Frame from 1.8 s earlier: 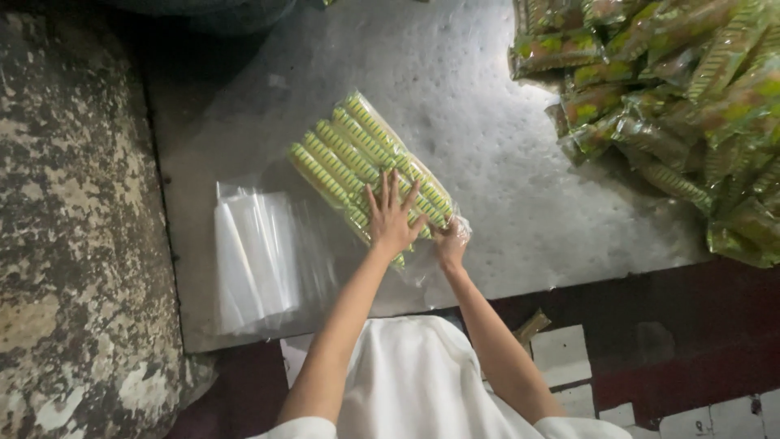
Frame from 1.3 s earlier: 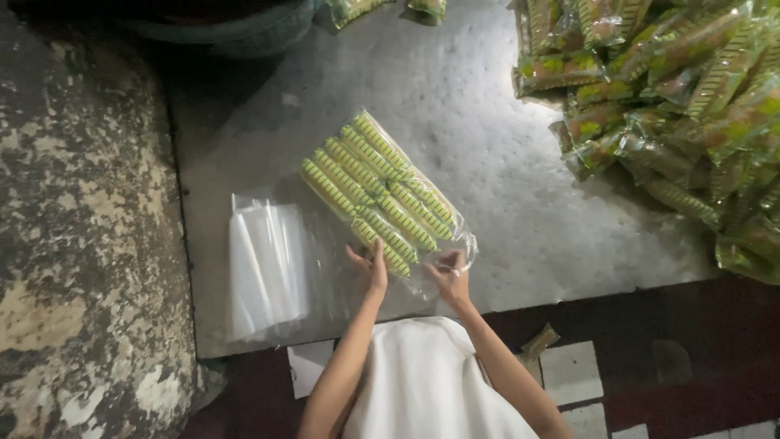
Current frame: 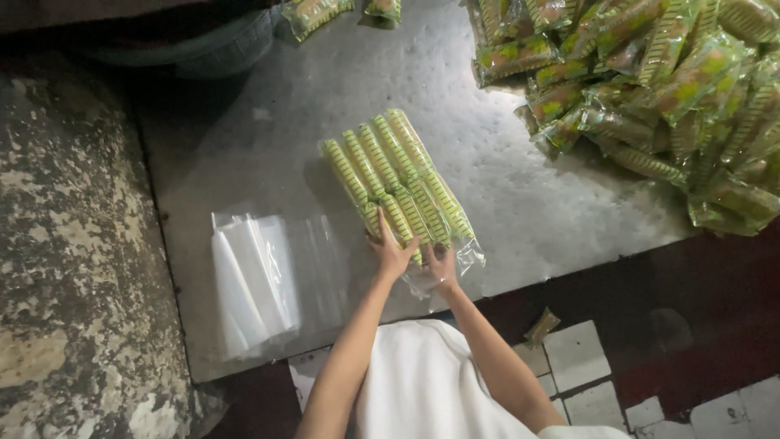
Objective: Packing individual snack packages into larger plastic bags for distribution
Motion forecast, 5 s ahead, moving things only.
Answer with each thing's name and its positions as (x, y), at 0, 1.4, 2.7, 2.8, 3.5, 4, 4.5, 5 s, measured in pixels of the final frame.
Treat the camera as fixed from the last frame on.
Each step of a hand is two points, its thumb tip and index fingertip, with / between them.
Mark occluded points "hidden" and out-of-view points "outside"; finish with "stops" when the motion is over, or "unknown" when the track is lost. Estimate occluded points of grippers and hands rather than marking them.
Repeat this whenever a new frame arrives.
clear plastic bag: (322, 268) (322, 268) (270, 265) (259, 264) (376, 281) (392, 286) (462, 269) (499, 251)
left hand: (422, 233)/(378, 202) (430, 235)/(418, 203) (257, 302)/(252, 271) (260, 300)/(251, 269) (324, 287)/(354, 241) (304, 315)/(319, 286) (398, 322)/(372, 281) (444, 278)/(418, 225)

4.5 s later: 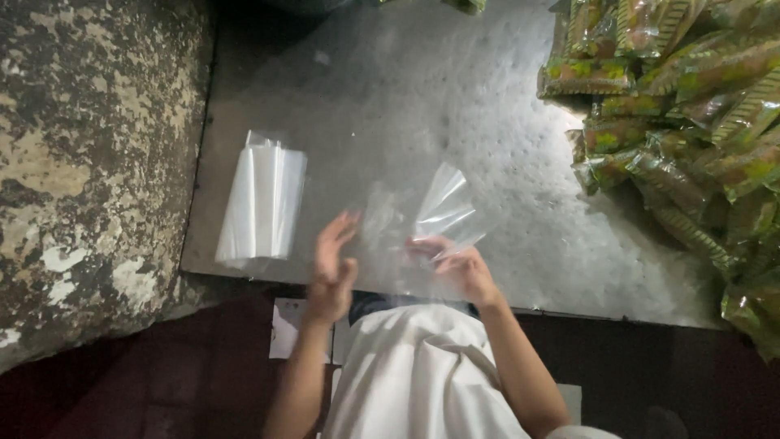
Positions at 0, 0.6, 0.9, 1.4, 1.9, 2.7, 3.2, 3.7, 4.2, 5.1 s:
clear plastic bag: (420, 226) (434, 190) (407, 169) (348, 158) (347, 157) (511, 166) (524, 171) (409, 218) stops
green wrapped snack pack: hidden hidden hidden hidden hidden hidden hidden (573, 218) (552, 222) (429, 187)
green wrapped snack pack: hidden hidden hidden hidden hidden hidden hidden (534, 184) (518, 179) (417, 168)
green wrapped snack pack: hidden hidden hidden hidden hidden hidden hidden (636, 160) (593, 191) (600, 259)
left hand: (355, 266)/(352, 226) (407, 235)/(406, 181) (394, 241)/(408, 191) (394, 192)/(377, 129) (408, 204)/(399, 125) (451, 172)/(459, 167) (502, 212)/(505, 206) (478, 216)/(469, 191) (533, 257)/(548, 214) (447, 258)/(435, 245)
right hand: (475, 263)/(426, 261) (432, 263)/(398, 198) (439, 216)/(395, 153) (445, 217)/(409, 145) (408, 208)/(408, 131) (522, 176)/(531, 153) (703, 142)/(749, 136) (643, 160)/(648, 150) (611, 178)/(642, 181) (486, 246)/(522, 240)

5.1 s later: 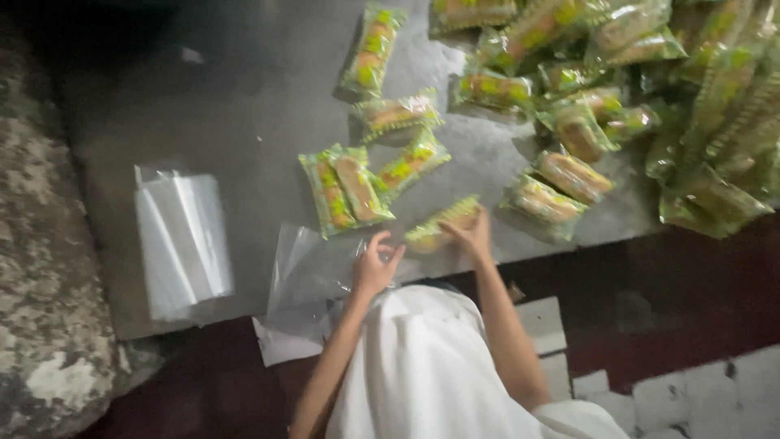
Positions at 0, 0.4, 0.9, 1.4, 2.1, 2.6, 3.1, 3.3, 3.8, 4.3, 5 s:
green wrapped snack pack: (441, 226) (363, 232) (384, 284) (393, 295) (413, 258) (415, 245) (391, 243) (398, 231) (427, 242) (455, 253) (508, 224)
green wrapped snack pack: (357, 185) (357, 185) (357, 185) (357, 185) (362, 189) (365, 204) (363, 218) (399, 210) (431, 222) (462, 234) (523, 205)
green wrapped snack pack: (329, 193) (329, 193) (329, 193) (329, 193) (329, 193) (329, 193) (329, 193) (332, 196) (371, 243) (481, 213) (556, 185)
green wrapped snack pack: (409, 165) (409, 165) (409, 165) (409, 165) (409, 165) (409, 165) (409, 165) (409, 165) (409, 165) (409, 165) (457, 152)
left hand: (403, 246)/(388, 234) (355, 249)/(334, 228) (362, 304)/(372, 295) (369, 313)/(381, 302) (386, 218)/(352, 202) (378, 208)/(371, 225) (374, 228)/(363, 226) (365, 206)/(320, 192) (365, 255)/(364, 212) (415, 182)/(392, 170) (446, 192)/(436, 189)
right hand: (439, 220)/(473, 202) (476, 206)/(465, 181) (455, 218)/(399, 225) (462, 248)/(416, 250) (448, 229)/(435, 208) (453, 244)/(434, 189) (409, 255)/(392, 202) (432, 230)/(423, 187) (442, 262)/(425, 202) (530, 249)/(480, 217) (593, 228)/(550, 198)

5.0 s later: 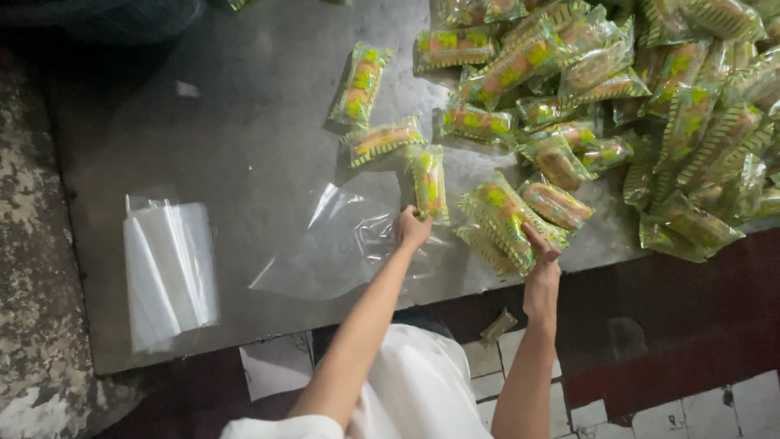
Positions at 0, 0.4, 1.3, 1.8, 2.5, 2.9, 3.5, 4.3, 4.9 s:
clear plastic bag: (339, 246) (339, 246) (256, 277) (298, 248) (260, 246) (279, 225) (295, 224) (292, 253) (285, 259)
green wrapped snack pack: (485, 250) (468, 257) (420, 278) (379, 251) (333, 213) (348, 220) hidden hidden hidden
green wrapped snack pack: (497, 232) (487, 232) (459, 233) (411, 222) (361, 181) (360, 191) hidden hidden hidden
green wrapped snack pack: (518, 213) (435, 224) (487, 250) (434, 235) (377, 184) (375, 194) hidden hidden hidden
green wrapped snack pack: (428, 183) (365, 270) (536, 273) (463, 260) (400, 201) (394, 200) (374, 198) (388, 281) (398, 243)
left hand: (429, 219)/(420, 216) (335, 254)/(342, 245) (338, 232)/(338, 231) (391, 238)/(393, 229) (367, 268)/(384, 255) (310, 272)/(305, 257) (314, 271)/(317, 256) (295, 230)/(298, 223) (323, 283)/(324, 254)
right hand: (564, 253)/(525, 224) (463, 256)/(441, 230) (552, 289)/(520, 249) (495, 255)/(467, 232) (424, 216)/(406, 201) (417, 222)/(402, 209) (398, 221)/(393, 213) (403, 285)/(422, 269) (424, 267)/(420, 254)

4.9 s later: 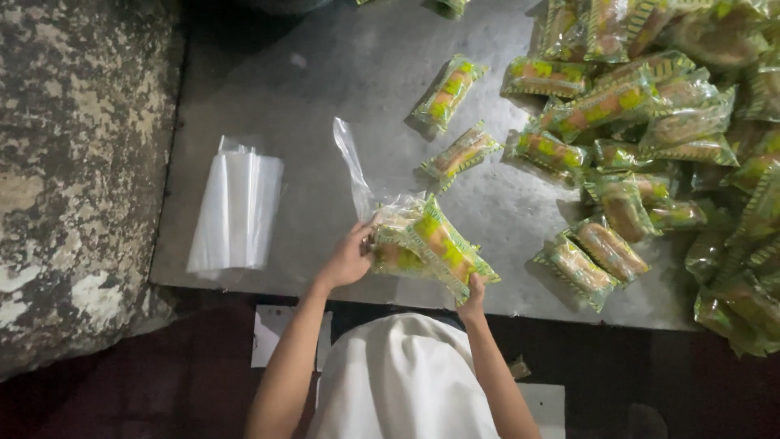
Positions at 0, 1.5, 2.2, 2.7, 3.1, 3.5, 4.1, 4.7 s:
clear plastic bag: (380, 207) (408, 220) (413, 230) (411, 226) (404, 228) (406, 222) (412, 223) (411, 226)
green wrapped snack pack: hidden (382, 237) (345, 232) (353, 236) stops
green wrapped snack pack: hidden (388, 219) (360, 211) (361, 210) (370, 215) stops
green wrapped snack pack: hidden (401, 207) (378, 199) (380, 194) (385, 200) stops
green wrapped snack pack: (451, 248) (432, 203) (406, 194) stops
green wrapped snack pack: (462, 156) (462, 156) (462, 156) (462, 156) (461, 158) (523, 199) (488, 295) (448, 248)
left hand: (378, 260)/(384, 234) (406, 272)/(407, 264) (417, 224)/(414, 198) (422, 251)/(410, 214) (471, 304)/(479, 283) (447, 281)/(453, 273) (452, 273)/(449, 273) (425, 258)/(425, 239)
right hand: (465, 281)/(464, 268) (422, 234)/(440, 217) (435, 206)/(398, 210) (463, 283)/(458, 276) (473, 138)/(516, 104) (522, 211)/(540, 205) (473, 307)/(510, 304) (454, 265)/(473, 256)

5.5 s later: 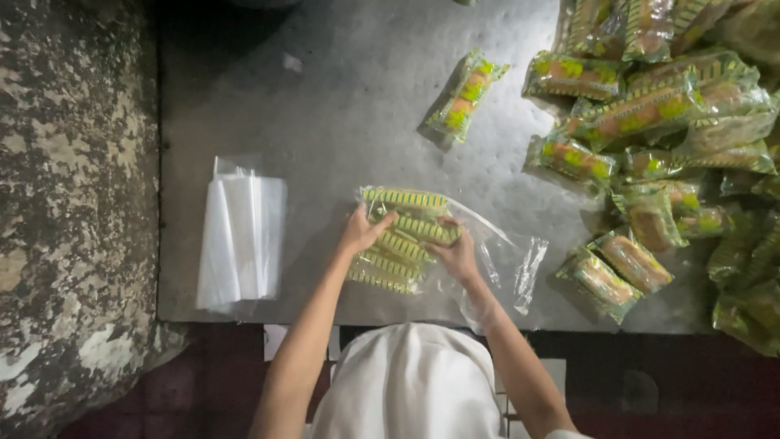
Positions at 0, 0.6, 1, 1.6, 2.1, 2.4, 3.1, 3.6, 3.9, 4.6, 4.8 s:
clear plastic bag: (433, 248) (425, 245) (420, 242) (420, 240) (414, 246) (419, 250) (424, 265) (430, 267) (424, 266) (424, 245) (402, 234)
green wrapped snack pack: (381, 278) (374, 277) (375, 280) (378, 278) (371, 279) (369, 279) (378, 291) (381, 293) (377, 289) (362, 243) (351, 261)
green wrapped snack pack: (390, 260) (377, 262) (378, 259) (379, 259) (372, 263) (370, 263) (385, 275) (389, 276) (386, 272) (375, 231) (358, 243)
green wrapped snack pack: (399, 246) (386, 247) (379, 240) (380, 240) (374, 245) (373, 246) (391, 258) (397, 258) (394, 255) (389, 220) (366, 226)
green wrapped snack pack: (403, 200) (396, 201) (388, 199) (388, 197) (387, 201) (388, 201) (412, 218) (417, 221) (412, 218) (417, 196) (377, 193)
green wrapped snack pack: (427, 228) (421, 223) (408, 222) (408, 220) (394, 227) (387, 227) (395, 236) (398, 235) (397, 231) (402, 205) (370, 205)
left hand: (400, 210)/(368, 206) (414, 225)/(399, 194) (422, 229)/(400, 196) (423, 219)/(395, 184) (429, 226)/(403, 197) (423, 231)/(409, 197) (448, 244)/(428, 214) (443, 249)/(427, 216) (446, 247)/(431, 215) (392, 247)/(341, 253) (414, 271)/(374, 235)
right hand: (424, 244)/(440, 219) (431, 243)/(442, 221) (424, 233)/(432, 216) (424, 237)/(433, 211) (414, 235)/(415, 226) (416, 236)/(408, 223) (430, 238)/(436, 237) (435, 240)/(440, 243) (435, 227)/(436, 233) (426, 251)/(437, 233) (422, 253)/(418, 259)

